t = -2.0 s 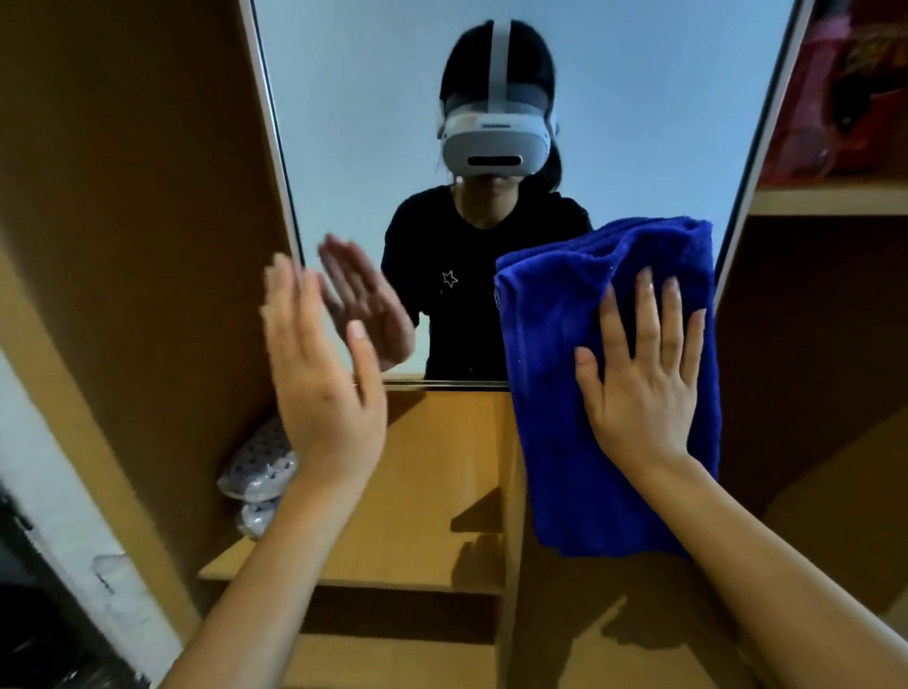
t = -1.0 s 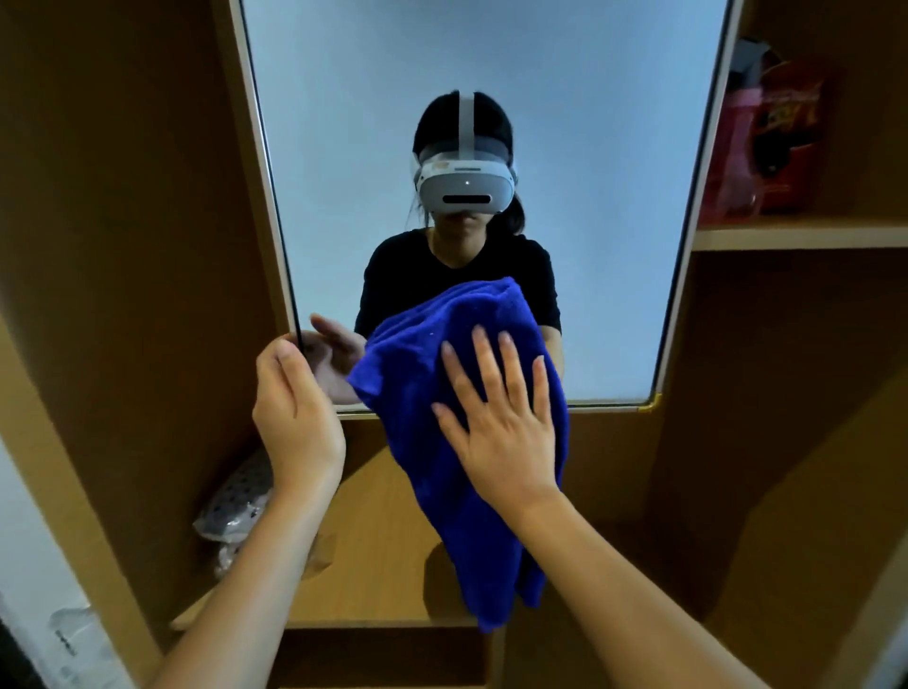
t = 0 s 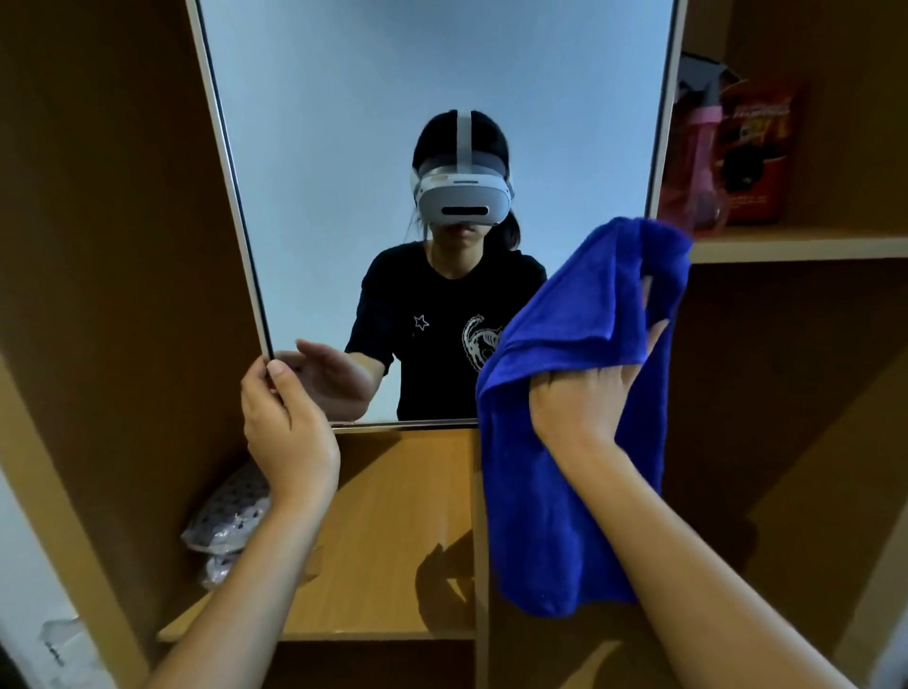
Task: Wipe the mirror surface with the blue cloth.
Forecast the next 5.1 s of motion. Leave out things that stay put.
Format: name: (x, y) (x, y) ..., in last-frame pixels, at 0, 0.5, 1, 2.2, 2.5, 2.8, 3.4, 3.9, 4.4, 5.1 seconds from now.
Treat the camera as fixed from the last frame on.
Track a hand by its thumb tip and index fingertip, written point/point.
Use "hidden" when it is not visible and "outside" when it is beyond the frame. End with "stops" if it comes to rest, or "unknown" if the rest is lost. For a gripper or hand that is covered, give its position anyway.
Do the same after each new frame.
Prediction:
blue cloth: (582, 412) (415, 301) (372, 360) (543, 217) (387, 79) outside outside outside outside outside
left hand: (271, 364)/(279, 356) (231, 353)/(291, 352) (230, 332)/(281, 345) (187, 17)/(247, 83) outside/(243, 78) outside outside outside outside outside
right hand: (535, 334)/(593, 281) (335, 228)/(366, 131) (317, 315)/(291, 245) (452, 125)/(488, 1) (291, 12)/outside outside outside outside outside outside

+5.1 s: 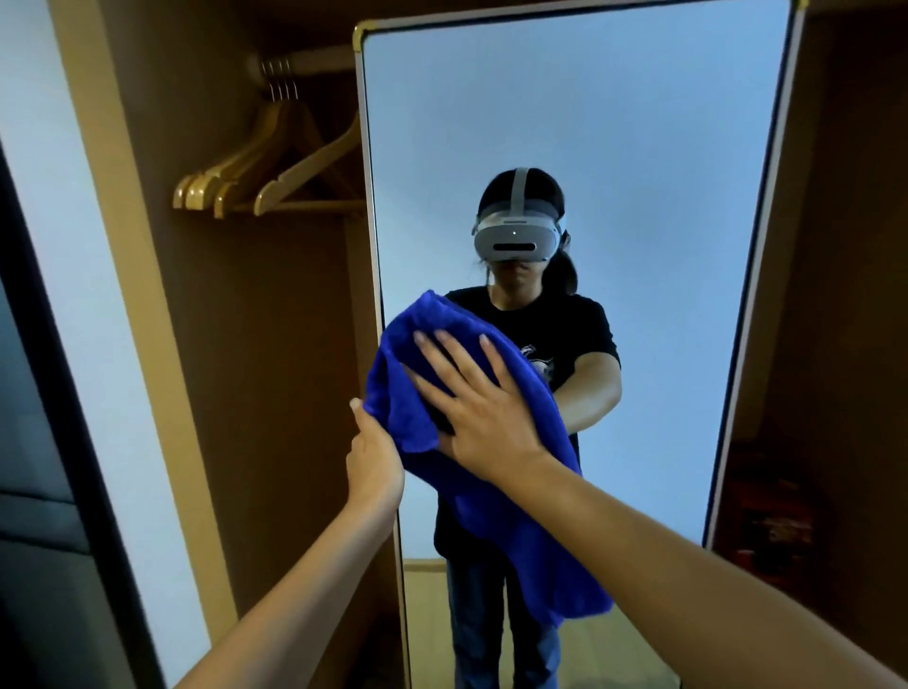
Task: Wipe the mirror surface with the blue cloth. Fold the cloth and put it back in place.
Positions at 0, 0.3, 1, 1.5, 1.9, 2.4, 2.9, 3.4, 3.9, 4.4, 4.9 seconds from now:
blue cloth: (482, 440) (489, 289) (687, 287) (590, 229) (463, 236) (562, 347) (598, 368) (583, 530) outside outside outside
left hand: (356, 399)/(386, 406) (366, 378)/(379, 405) (335, 216)/(345, 244) (340, 218)/(350, 244) (327, 219)/(369, 253) (420, 282)/(393, 262) (517, 278)/(511, 273) (575, 410)/(587, 387) outside/(568, 673) outside outside
right hand: (420, 411)/(407, 350) (440, 230)/(442, 161) (616, 192)/(661, 111) (503, 136)/(538, 47) (400, 178)/(402, 101) (497, 277)/(505, 208) (557, 278)/(565, 218) (599, 430)/(611, 371) outside/(518, 680) outside outside

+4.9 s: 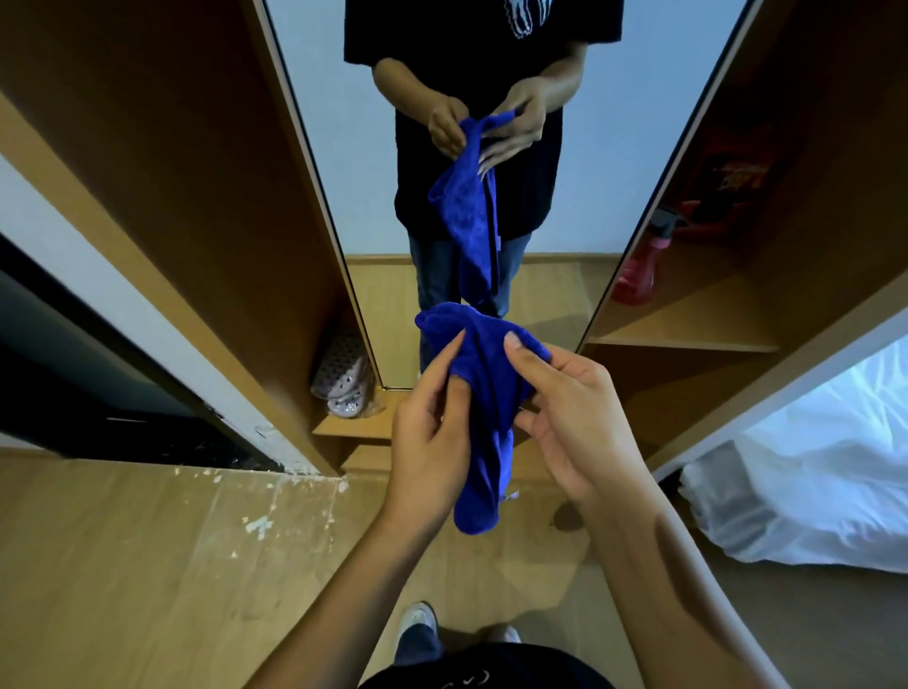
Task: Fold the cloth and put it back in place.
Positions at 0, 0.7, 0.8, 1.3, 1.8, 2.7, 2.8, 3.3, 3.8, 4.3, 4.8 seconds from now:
blue cloth: (482, 402) (473, 421) (473, 420) (474, 419) (425, 351) (447, 347) (452, 342) (472, 327) (486, 337) (473, 336) (433, 337)
left hand: (457, 370)/(468, 327) (434, 352)/(466, 347) (456, 340)/(469, 340) (445, 349)/(457, 327) (237, 251)/(234, 234) (207, 237)/(222, 223) (200, 233)/(223, 221) (226, 252)/(236, 216) (252, 306)/(258, 236) (256, 294)/(268, 268) (220, 224)/(224, 213)
right hand: (514, 343)/(487, 347) (477, 345)/(472, 342) (500, 347)/(474, 350) (514, 338)/(509, 328) (619, 305)/(599, 270) (688, 232)/(686, 224) (703, 225)/(692, 212) (722, 197)/(716, 169) (714, 196)/(705, 161) (695, 204)/(694, 170) (659, 240)/(643, 228)

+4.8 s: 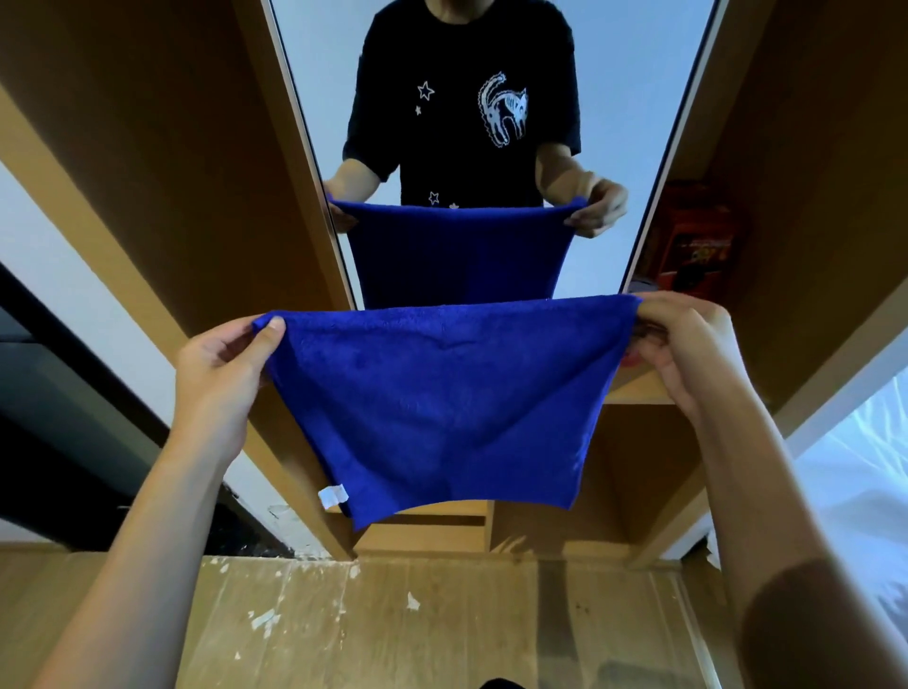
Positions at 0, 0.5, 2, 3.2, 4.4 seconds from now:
blue cloth: (448, 401) (411, 417) (416, 403) (477, 450) (517, 409)
left hand: (275, 317)/(279, 309) (266, 323)/(272, 319) (242, 322)/(255, 316) (487, 343)/(487, 341) (449, 372)/(440, 375)
right hand: (631, 311)/(617, 303) (565, 367)/(566, 336) (580, 317)/(567, 302) (488, 355)/(468, 357) (571, 336)/(560, 322)

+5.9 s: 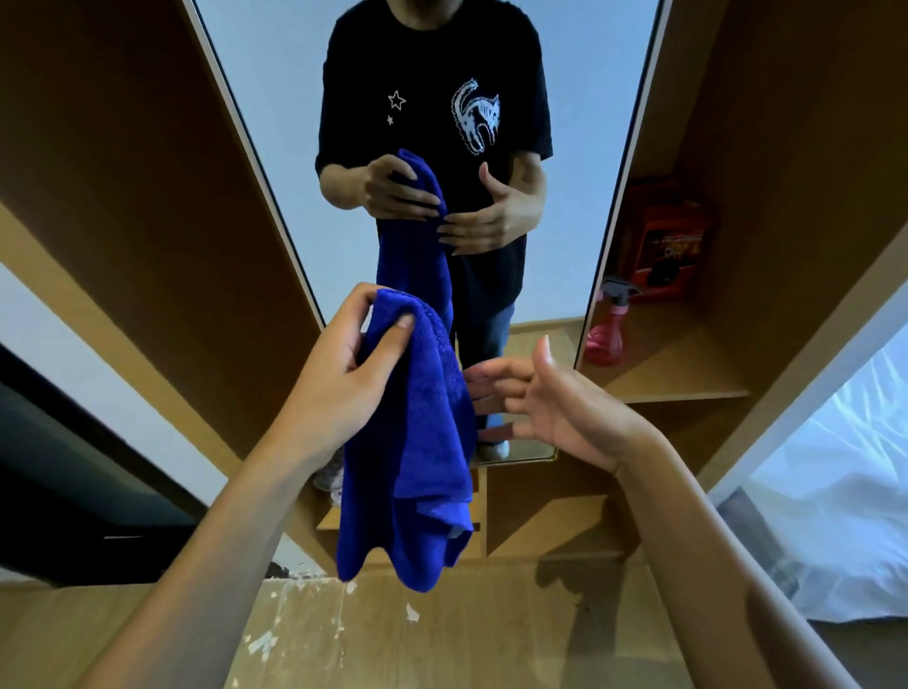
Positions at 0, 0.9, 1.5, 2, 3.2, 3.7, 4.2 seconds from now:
blue cloth: (411, 433) (424, 412) (440, 373) (459, 397) (475, 475) (462, 462) (450, 450)
left hand: (411, 311)/(417, 312) (371, 306)/(378, 307) (358, 298)/(374, 289) (340, 281)/(370, 268) unknown
right hand: (520, 338)/(463, 374) (527, 342)/(523, 342) (545, 287)/(536, 254) (565, 245)/(562, 214) (527, 309)/(526, 311) (527, 346)/(481, 426) (504, 378)/(483, 383)

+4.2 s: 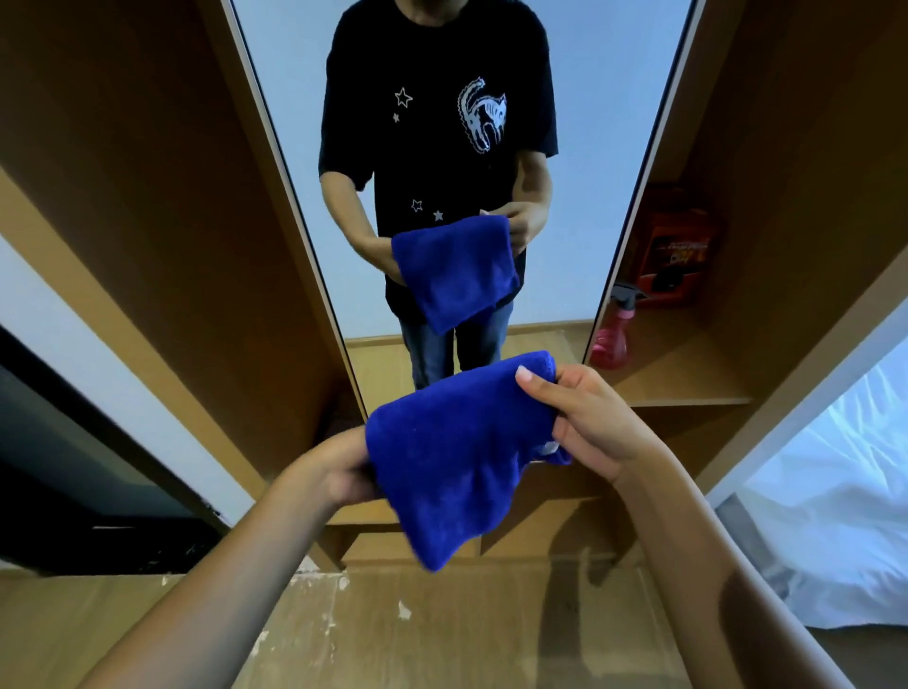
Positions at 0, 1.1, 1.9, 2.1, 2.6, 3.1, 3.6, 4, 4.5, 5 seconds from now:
blue cloth: (461, 448) (490, 341) (486, 372) (496, 382) (484, 373) (505, 393) (570, 431) (705, 423) (709, 361) (690, 351)
left hand: (415, 438)/(422, 434) (413, 286)/(413, 266) (379, 279)/(438, 291) (458, 337)/(476, 343) (443, 304)/(462, 300) (431, 347)/(465, 355) (528, 396)/(531, 384) (663, 382)/(665, 378) (682, 342)/(677, 342) (676, 353)/(672, 329)
right hand: (519, 377)/(496, 382) (551, 280)/(553, 272) (551, 261)/(574, 256) (554, 276)/(577, 274) (557, 377)/(508, 353) (534, 350)/(511, 343) (611, 411)/(605, 388) (741, 411)/(747, 371) (737, 340)/(742, 311) (709, 342)/(701, 304)

